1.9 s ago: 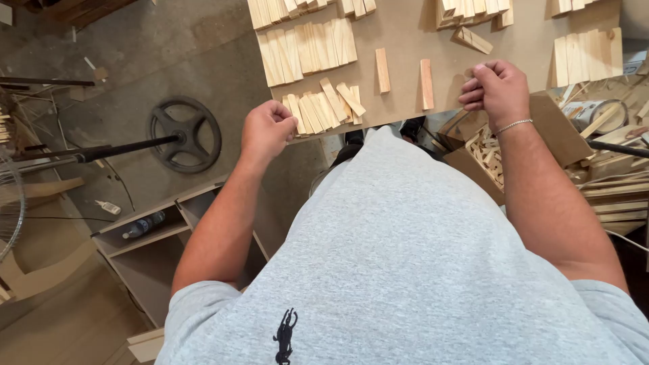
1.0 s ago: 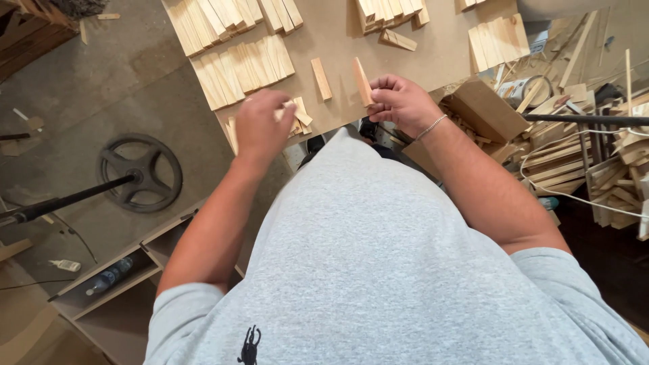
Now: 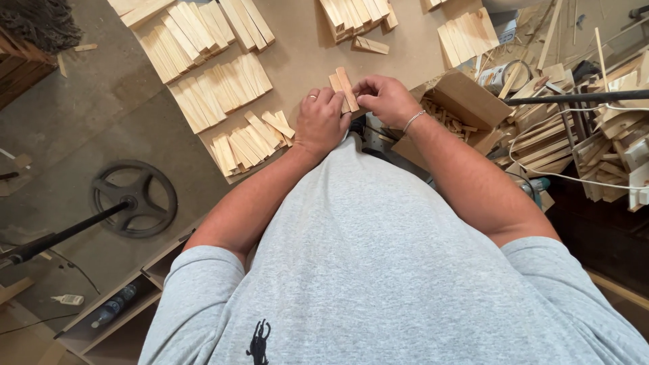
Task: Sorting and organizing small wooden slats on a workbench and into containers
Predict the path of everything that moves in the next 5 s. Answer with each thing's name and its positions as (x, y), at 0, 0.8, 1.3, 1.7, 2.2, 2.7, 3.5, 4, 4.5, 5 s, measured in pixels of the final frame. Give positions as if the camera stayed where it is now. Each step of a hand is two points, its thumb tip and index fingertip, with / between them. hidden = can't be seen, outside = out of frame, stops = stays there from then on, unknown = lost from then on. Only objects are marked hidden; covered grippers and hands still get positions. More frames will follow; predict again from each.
pale wooden slat: (338, 91) (325, 80) (329, 92) (336, 100) (338, 90) (330, 82) (454, 47) (456, 38) hidden hidden
left hand: (350, 115)/(343, 94) (326, 102)/(318, 99) (329, 108)/(334, 101) (322, 117)/(326, 93) (347, 114)/(342, 103) (327, 110)/(324, 104) (459, 73)/(455, 60) (463, 66)/(464, 47) (482, 60)/(491, 36) (470, 77)/(476, 36)
right hand: (359, 98)/(354, 93) (362, 94)/(360, 84) (340, 103)/(340, 98) (366, 85)/(366, 88) (353, 100)/(353, 95) (354, 100)/(352, 94) (482, 97)/(480, 95) (507, 65)/(504, 63) (510, 48)/(527, 27) (486, 67)/(493, 40)

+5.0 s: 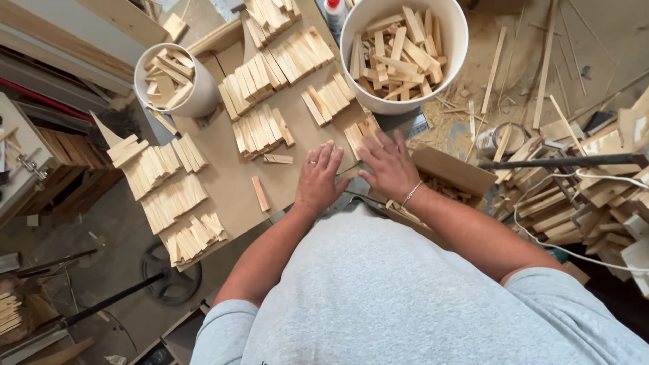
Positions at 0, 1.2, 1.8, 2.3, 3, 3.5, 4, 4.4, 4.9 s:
bunch of pale wooden slats: (359, 138) (331, 153) (326, 156) (160, 71) (180, 78) (175, 78) (182, 69) (166, 76) (166, 76)
wooden slat with dark streak: (278, 159) (278, 159) (278, 159) (278, 159) (278, 159) (278, 159) (278, 159) (278, 159) (263, 168)
tan wooden slat: hidden (363, 134) (357, 147) stops
left hand: (352, 179)/(342, 150) (338, 171)/(319, 147) (330, 178)/(309, 149) (156, 89)/(120, 71) (155, 67)/(149, 46) (154, 70)/(144, 46) (168, 73)/(136, 33) (245, 179)/(243, 167) (272, 211)/(254, 190)
right hand: (358, 172)/(357, 151) (357, 165)/(360, 148) (351, 167)/(357, 149) (360, 179)/(368, 169) (342, 213)/(352, 205) (332, 207)/(338, 200) (326, 210)/(334, 203) (276, 180)/(274, 168) (260, 173)/(253, 165)

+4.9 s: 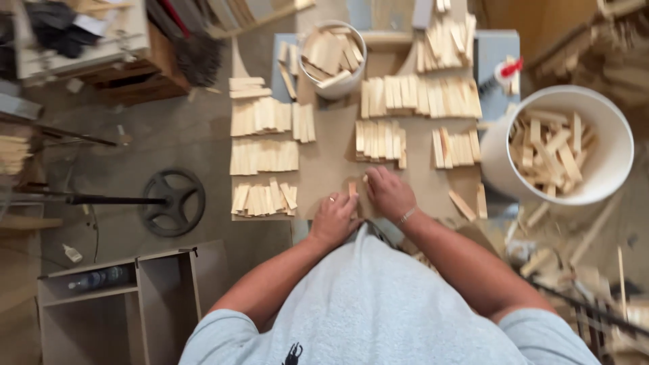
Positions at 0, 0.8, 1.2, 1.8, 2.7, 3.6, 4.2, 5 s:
wooden slat with dark streak: (366, 179) (371, 202) (371, 203) (371, 204) (377, 201) (275, 196) (267, 188) (266, 178)
left hand: (361, 223)/(357, 197) (367, 225)/(362, 208) (370, 223)/(366, 206) (371, 222)/(368, 205) (363, 233)/(359, 210) (238, 223)/(218, 192) (244, 222)/(228, 190) (241, 221)/(226, 193)
right hand: (369, 185)/(368, 175) (378, 204)/(381, 198) (375, 210)/(376, 208) (376, 213)/(378, 211) (376, 217)/(380, 197) (266, 205)/(278, 192) (269, 210)/(261, 202) (255, 188)/(265, 185)

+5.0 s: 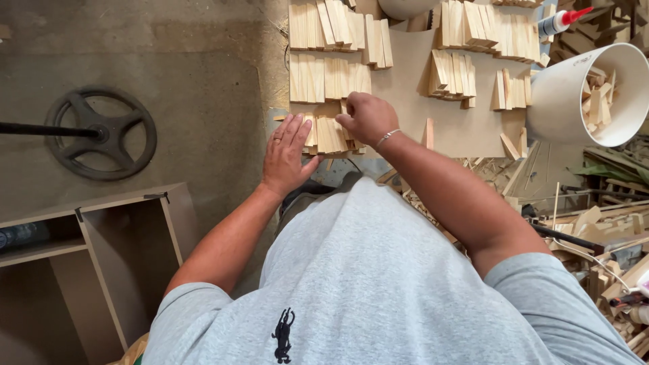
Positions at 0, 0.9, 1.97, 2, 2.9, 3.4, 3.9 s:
wooden slat with dark streak: (345, 107) (388, 97) (391, 100) (391, 101) (286, 73) (294, 81) (296, 76)
left hand: (321, 158)/(310, 123) (306, 107)/(293, 85) (289, 95)/(287, 84) (289, 95)/(288, 85) (292, 88)/(292, 91) (288, 85)/(285, 78) (292, 82)/(291, 82)
right hand: (338, 118)/(350, 116) (388, 91)/(392, 81) (385, 113)/(395, 102) (385, 115)/(395, 105) (293, 95)/(299, 88) (375, 84)/(381, 79) (381, 94)/(377, 90)

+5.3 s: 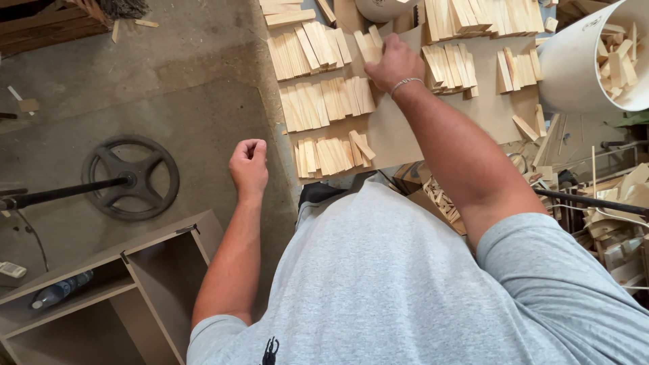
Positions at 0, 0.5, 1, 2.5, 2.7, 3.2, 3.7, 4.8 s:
small stack of wooden slats: (369, 46) (392, 71) (392, 71) (392, 71) (392, 71) (392, 71) (392, 71) hidden
left hand: (260, 144)/(263, 146) (294, 136)/(281, 122) (290, 123)/(283, 113) (391, 184)/(397, 154) (387, 176)/(395, 162) (453, 206)/(458, 197) (452, 213)/(445, 202) (415, 228)/(406, 224)
right hand: (369, 66)/(385, 55) (367, 101)/(377, 93) (368, 108)/(370, 101) (459, 213)/(457, 209) (487, 230)/(485, 224) (533, 269)/(531, 266) (512, 281)/(508, 278) (456, 207)/(452, 196)

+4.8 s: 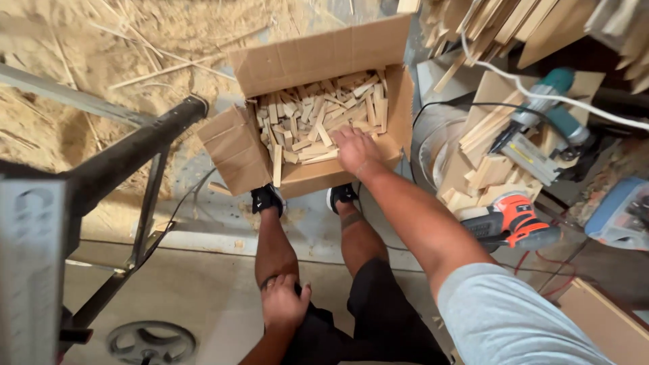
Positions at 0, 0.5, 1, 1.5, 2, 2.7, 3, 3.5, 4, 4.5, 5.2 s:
thin wooden slat: (320, 157) (309, 152) (293, 153) (298, 140) (302, 125) (316, 157) stops
left hand: (306, 285)/(294, 287) (302, 211)/(306, 215) (312, 157)/(309, 154) (324, 133)/(315, 129) (311, 134)/(306, 137) (314, 163)/(312, 156) stops
right hand: (349, 151)/(332, 134) (312, 180)/(310, 173) (365, 136)/(363, 135) (368, 132)/(364, 129) (360, 130)/(357, 125) (325, 126)/(338, 93) (339, 128)/(334, 96) (360, 105)/(369, 83) (358, 112)/(391, 104) (357, 109)/(390, 101) (356, 109)/(378, 98)

